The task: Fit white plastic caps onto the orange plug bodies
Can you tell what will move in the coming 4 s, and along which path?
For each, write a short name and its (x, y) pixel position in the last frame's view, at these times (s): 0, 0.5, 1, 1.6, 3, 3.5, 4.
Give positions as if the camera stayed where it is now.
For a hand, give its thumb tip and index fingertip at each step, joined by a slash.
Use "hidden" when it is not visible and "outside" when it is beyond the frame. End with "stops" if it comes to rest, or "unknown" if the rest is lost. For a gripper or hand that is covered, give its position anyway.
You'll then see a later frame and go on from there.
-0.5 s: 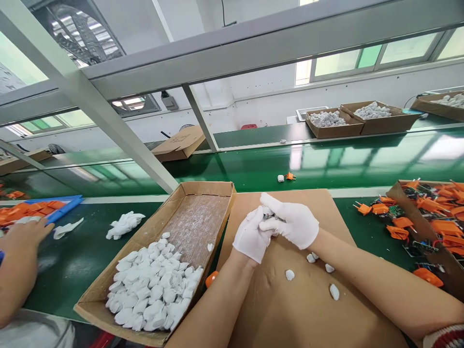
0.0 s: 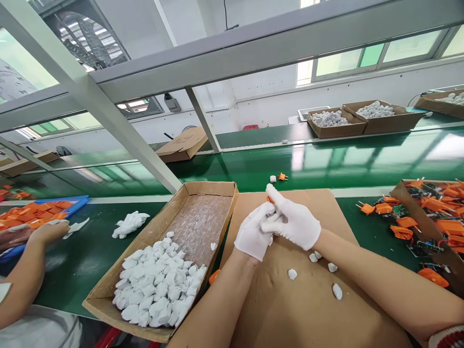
orange plug body with circuit board: (270, 202) (264, 198) (262, 199) (259, 199) (281, 176) (228, 175) (228, 175)
white plastic cap: hidden hidden hidden hidden (285, 176) (225, 181) (225, 181)
left hand: (272, 204)/(280, 205) (269, 205)/(275, 205) (270, 207)/(275, 203) (274, 209)/(269, 202) (284, 227)/(283, 220) unknown
right hand: (265, 226)/(262, 196) (271, 211)/(264, 200) (271, 211)/(265, 198) (278, 212)/(267, 196) (286, 179)/(286, 174) (294, 212)/(300, 209) (293, 216)/(287, 220)

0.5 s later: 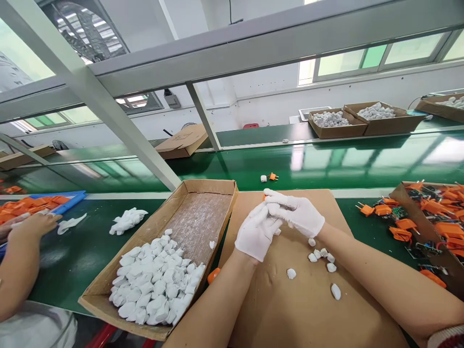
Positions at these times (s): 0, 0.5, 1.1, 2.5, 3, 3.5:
orange plug body with circuit board: (265, 197) (263, 198) (260, 198) (282, 175) (229, 173) (229, 173)
white plastic cap: hidden hidden hidden (286, 175) (225, 179) (225, 179)
left hand: (270, 205)/(275, 205) (270, 206)/(275, 202) (274, 209)/(270, 201) (284, 226)/(283, 220) unknown
right hand: (271, 210)/(264, 199) (272, 210)/(265, 197) (279, 211)/(268, 196) (286, 178)/(287, 173) (294, 212)/(299, 209) (294, 216)/(287, 219)

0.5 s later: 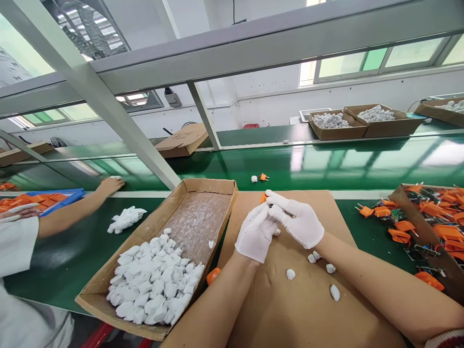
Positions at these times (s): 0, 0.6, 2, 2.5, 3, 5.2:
orange plug body with circuit board: (264, 198) (259, 199) (280, 177) (227, 171) stops
white plastic cap: hidden hidden (285, 176) (224, 178) stops
left hand: (270, 206)/(275, 202) (274, 209)/(270, 201) (283, 227)/(283, 220) unknown
right hand: (272, 211)/(265, 198) (279, 212)/(268, 196) (286, 179)/(287, 174) (293, 213)/(299, 210) (293, 216)/(286, 220) unknown

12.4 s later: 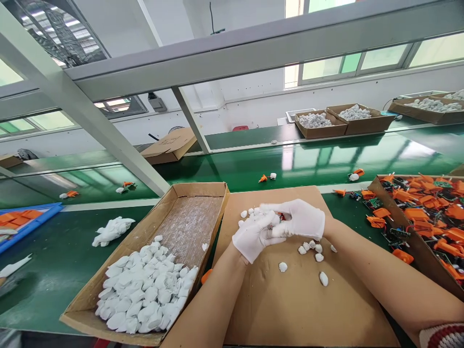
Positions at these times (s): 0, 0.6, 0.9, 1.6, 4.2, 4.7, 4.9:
orange plug body with circuit board: (282, 217) (281, 210) (266, 204) (275, 210) hidden hidden (265, 178)
white plastic cap: hidden (274, 209) (275, 209) (268, 209) hidden hidden (256, 178)
left hand: (276, 213)/(274, 220) (267, 209)/(273, 207) (272, 211)/(270, 204) (262, 206)/(264, 210) unknown
right hand: (272, 234)/(263, 221) (270, 219)/(261, 199) (268, 214)/(263, 197) (265, 218)/(263, 187) unknown

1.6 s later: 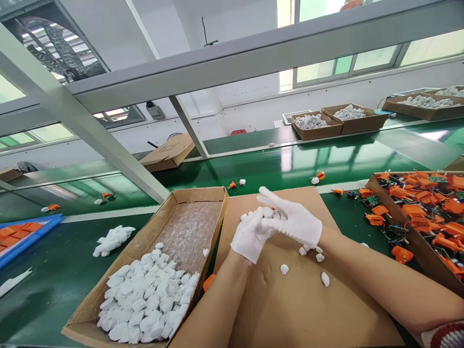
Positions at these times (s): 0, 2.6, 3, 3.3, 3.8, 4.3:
orange plug body with circuit board: (274, 212) hidden hidden (264, 181) stops
white plastic cap: (268, 212) hidden hidden (255, 181) stops

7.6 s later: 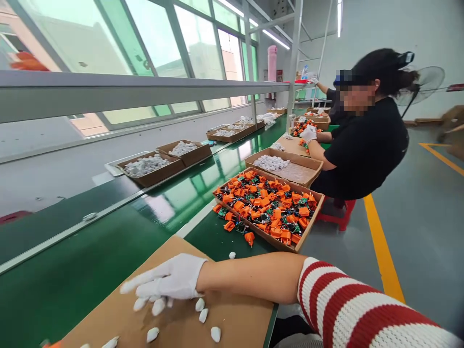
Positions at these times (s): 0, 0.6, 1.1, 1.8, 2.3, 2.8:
orange plug body with circuit board: hidden outside outside (126, 331) (142, 337) outside
right hand: (134, 306)/(117, 286) (119, 310)/(120, 312) (120, 314)/(126, 303) outside/(129, 304) outside/(127, 304) outside/(101, 337)

